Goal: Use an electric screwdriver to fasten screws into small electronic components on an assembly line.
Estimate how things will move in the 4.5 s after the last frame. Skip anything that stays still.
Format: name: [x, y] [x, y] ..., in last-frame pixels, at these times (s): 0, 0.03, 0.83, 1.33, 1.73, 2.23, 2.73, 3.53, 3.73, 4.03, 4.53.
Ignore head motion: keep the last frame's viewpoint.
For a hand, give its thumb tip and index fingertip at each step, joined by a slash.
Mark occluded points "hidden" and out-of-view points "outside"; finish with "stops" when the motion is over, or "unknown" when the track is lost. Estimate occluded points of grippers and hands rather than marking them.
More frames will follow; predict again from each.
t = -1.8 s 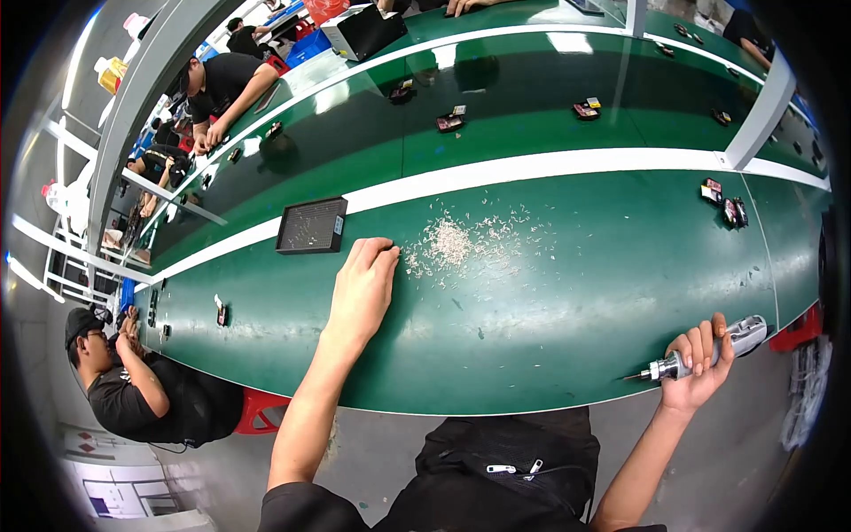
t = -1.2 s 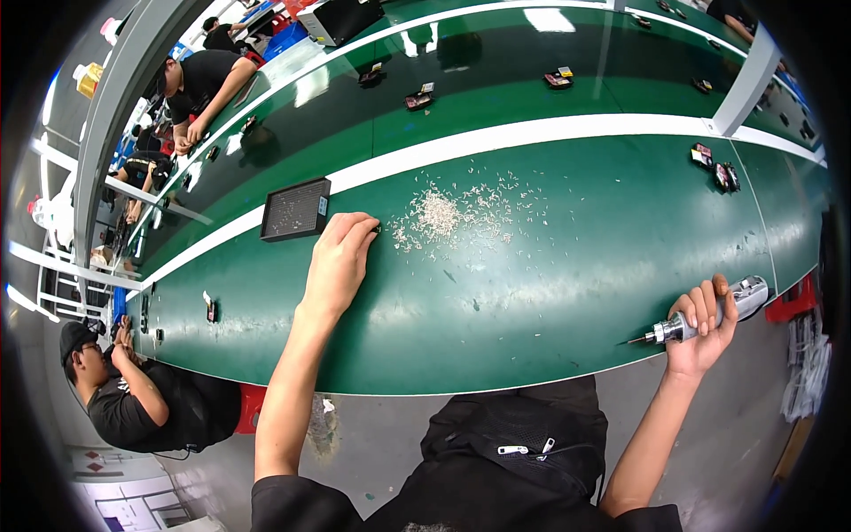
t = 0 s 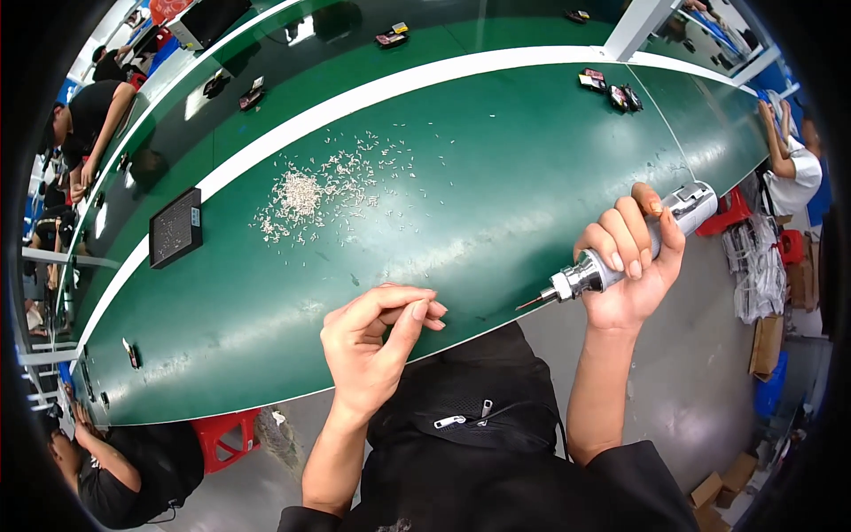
silver electric screwdriver: [636, 245] [636, 245] [620, 288] [611, 278] [606, 265] [612, 253] [608, 266] [601, 316] [588, 330] [578, 330] [570, 331]
small black electronic component: [251, 96] [251, 96] [251, 96] [251, 96] [251, 96] [251, 96] [205, 105] [513, 279] [518, 279] [522, 279] [540, 282]
tiny silver screw: hidden hidden [467, 351] [485, 333] [473, 323] [510, 303] [503, 317] [495, 391] [482, 402] [477, 410] hidden
left hand: [421, 301]/[429, 288] [427, 305]/[433, 292] [462, 344]/[473, 347] [479, 333]/[471, 331] [427, 317]/[434, 299] [193, 150]/[185, 150] [221, 134]/[210, 126] [490, 303]/[521, 269] [496, 287]/[513, 260] [497, 291]/[519, 269] [504, 300]/[521, 275]
right hand: [670, 211]/[659, 212] [673, 213]/[661, 214] [681, 252]/[665, 251] [651, 244]/[637, 246] [645, 229]/[633, 230] [633, 223]/[627, 228] [621, 244]/[614, 246] [598, 310]/[588, 316] [580, 321]/[570, 327] [564, 323]/[555, 331] [549, 331]/[540, 333]

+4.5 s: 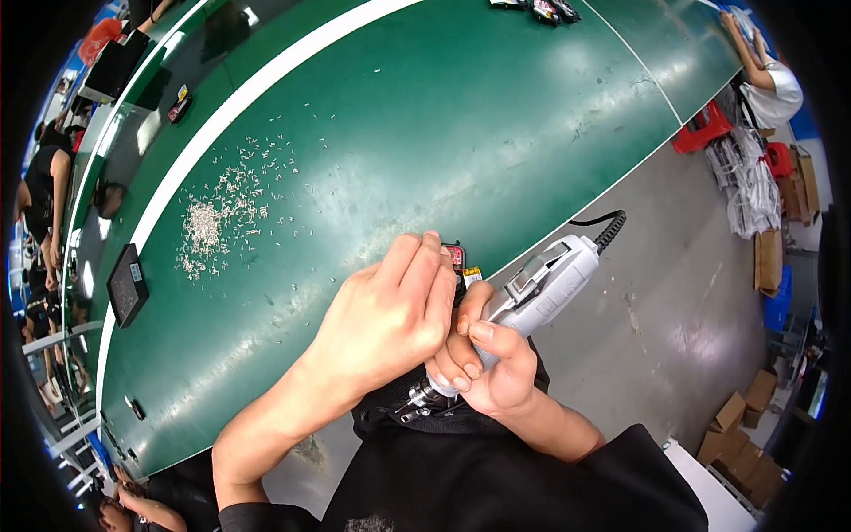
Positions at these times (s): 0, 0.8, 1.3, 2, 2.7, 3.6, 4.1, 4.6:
silver electric screwdriver: [508, 319] [609, 308] [604, 192] [571, 199] [588, 227] [575, 195] [580, 197] [556, 222]
small black electronic component: [452, 267] [466, 278] [469, 283] [474, 284] [465, 281] [137, 379] stops
left hand: [426, 289]/[437, 257] [430, 305]/[446, 264] [426, 314]/[443, 266] [431, 309]/[447, 272] [437, 313]/[442, 278] [175, 278]/[171, 269] [169, 280]/[164, 272] [289, 339]/[289, 327]
right hand: [479, 323]/[470, 326] [577, 350]/[569, 340] [642, 164]/[600, 175] [584, 194]/[560, 199] [558, 234]/[563, 229] [594, 157]/[585, 165] [599, 161]/[589, 167] [595, 166]/[576, 177]

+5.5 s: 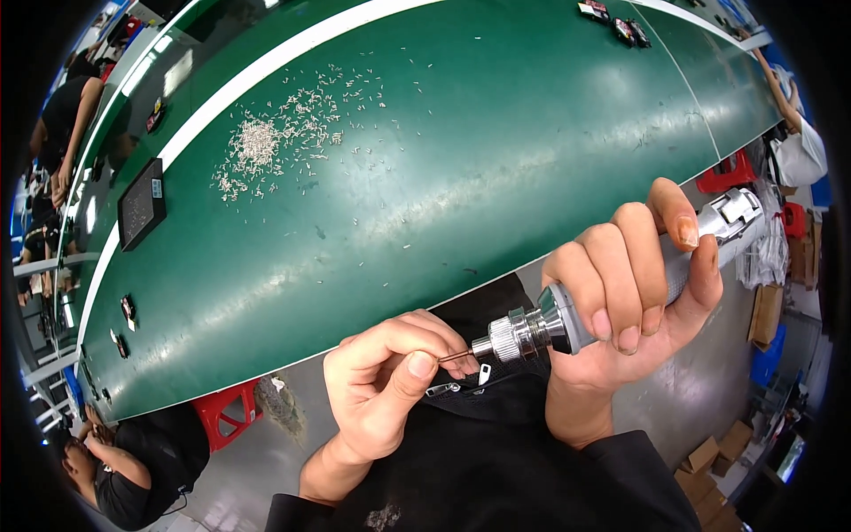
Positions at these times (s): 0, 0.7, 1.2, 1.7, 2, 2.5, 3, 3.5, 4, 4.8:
silver electric screwdriver: [628, 281] [621, 271] [624, 220] [600, 208] [609, 203] [608, 221] [623, 262] [583, 272] [589, 270] [692, 192]
small black electronic component: [156, 116] [156, 116] [156, 116] [139, 137] [145, 140] [223, 85] [499, 222] [516, 248] [520, 245] [518, 254]
tiny silver screw: [439, 360] [470, 331] [487, 271] [479, 274] [482, 286] [489, 311] [497, 344] hidden hidden [551, 231]
left hand: [428, 354]/[451, 357] [467, 328]/[465, 330] [132, 168]/[127, 148] [146, 121]/[141, 137] [154, 139]/[141, 135] [230, 100]/[213, 71] [479, 250]/[507, 205] [485, 270]/[511, 235] [483, 277]/[513, 238] [475, 286]/[498, 245]
right hand: [715, 239]/[690, 240] [690, 233]/[668, 234] [653, 187]/[641, 189] [618, 182]/[608, 186] [623, 179]/[614, 184] [624, 191]/[613, 197] [618, 253]/[606, 260] [560, 277]/[550, 279] [574, 265]/[562, 266] [717, 178]/[684, 167]

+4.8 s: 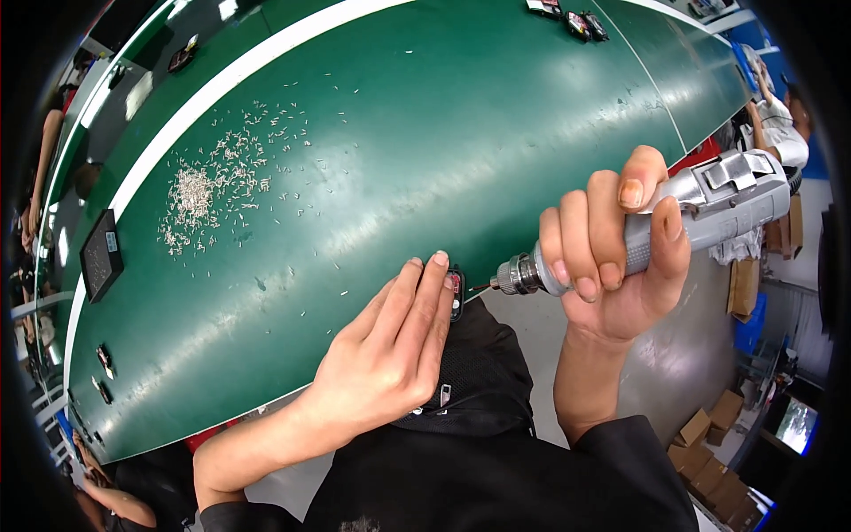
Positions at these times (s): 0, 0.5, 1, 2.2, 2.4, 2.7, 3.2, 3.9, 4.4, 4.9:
silver electric screwdriver: [644, 230] [606, 195] [613, 220] [590, 210] [593, 209] [591, 207] [590, 208] [592, 209] [588, 244] [569, 343]
small black electronic component: [455, 291] [454, 297] [454, 294] [114, 399] stops
left hand: [416, 323]/[435, 281] [415, 326]/[432, 283] [421, 327]/[433, 286] [161, 269]/[149, 255] [164, 251]/[159, 240] [164, 258]/[161, 240] [164, 252]/[163, 233] [162, 243]/[159, 241] [279, 348]/[283, 360] [367, 403]/[389, 404]
right hand: [677, 209]/[634, 202] [615, 183]/[578, 194] [531, 266]/[529, 238] [611, 172]/[602, 180] [612, 174]/[603, 181] [614, 175]/[605, 182] [615, 175]/[604, 177] [618, 177]/[608, 179] [623, 205]/[602, 208] [675, 290]/[645, 302]

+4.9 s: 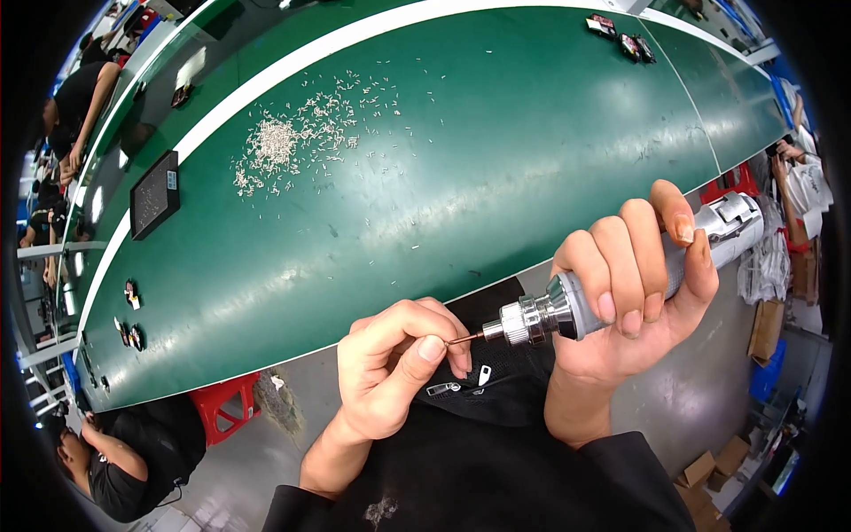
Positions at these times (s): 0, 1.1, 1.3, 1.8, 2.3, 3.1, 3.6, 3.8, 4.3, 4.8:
silver electric screwdriver: [632, 274] [628, 276] [635, 281] [629, 250] [609, 215] [616, 212] [630, 262] [619, 272] [598, 275] [596, 275]
small black electronic component: [181, 94] [181, 94] [181, 94] [181, 94] [181, 94] [268, 83] [570, 208] [574, 210] [572, 231] [569, 235]
tiny silver screw: [447, 343] [457, 329] [464, 328] [464, 300] [478, 275] [501, 305] [518, 329] [507, 342] [487, 348] [486, 353]
left hand: [438, 336]/[455, 345] [462, 320]/[461, 329] [468, 317]/[462, 321] [357, 292]/[380, 245] [140, 152]/[129, 144] [262, 111]/[272, 67] [505, 235]/[542, 206] [509, 231]/[543, 203] [513, 249]/[532, 223] [511, 262]/[537, 233]
right hand: [710, 232]/[689, 235] [712, 252]/[689, 247] [712, 255]/[690, 249] [697, 221]/[680, 220] [631, 185]/[621, 194] [612, 197]/[605, 201] [632, 242]/[621, 250] [617, 253]/[606, 264] [588, 258]/[576, 266] [593, 263]/[582, 271]

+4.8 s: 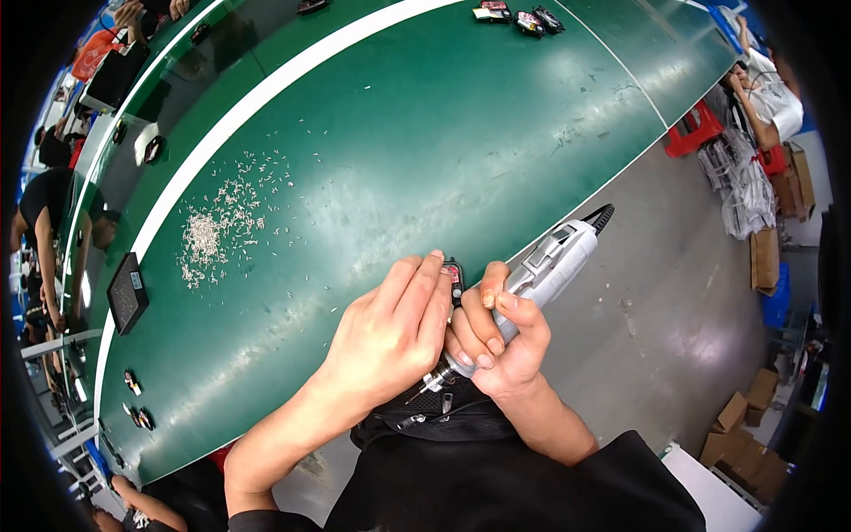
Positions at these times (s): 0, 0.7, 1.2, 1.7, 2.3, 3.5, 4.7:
silver electric screwdriver: [513, 301] [596, 192] [574, 188] [584, 174] [563, 179] [559, 193] [522, 226]
small black electronic component: [452, 281] [445, 286] [443, 289] [441, 290] [133, 392] hidden hidden
tiny silver screw: [408, 402] [449, 272] hidden hidden hidden hidden hidden
left hand: [428, 303]/[444, 271] [425, 317]/[436, 277] [428, 313]/[436, 279] [428, 311]/[443, 273] [179, 388]/[147, 374] [170, 270]/[165, 266] [347, 355]/[341, 346]
right hand: [507, 289]/[496, 301] [600, 163]/[559, 180] [552, 182]/[533, 205] [501, 210]/[514, 210] [581, 141]/[571, 146] [577, 154]/[567, 160] [551, 172]/[546, 190]

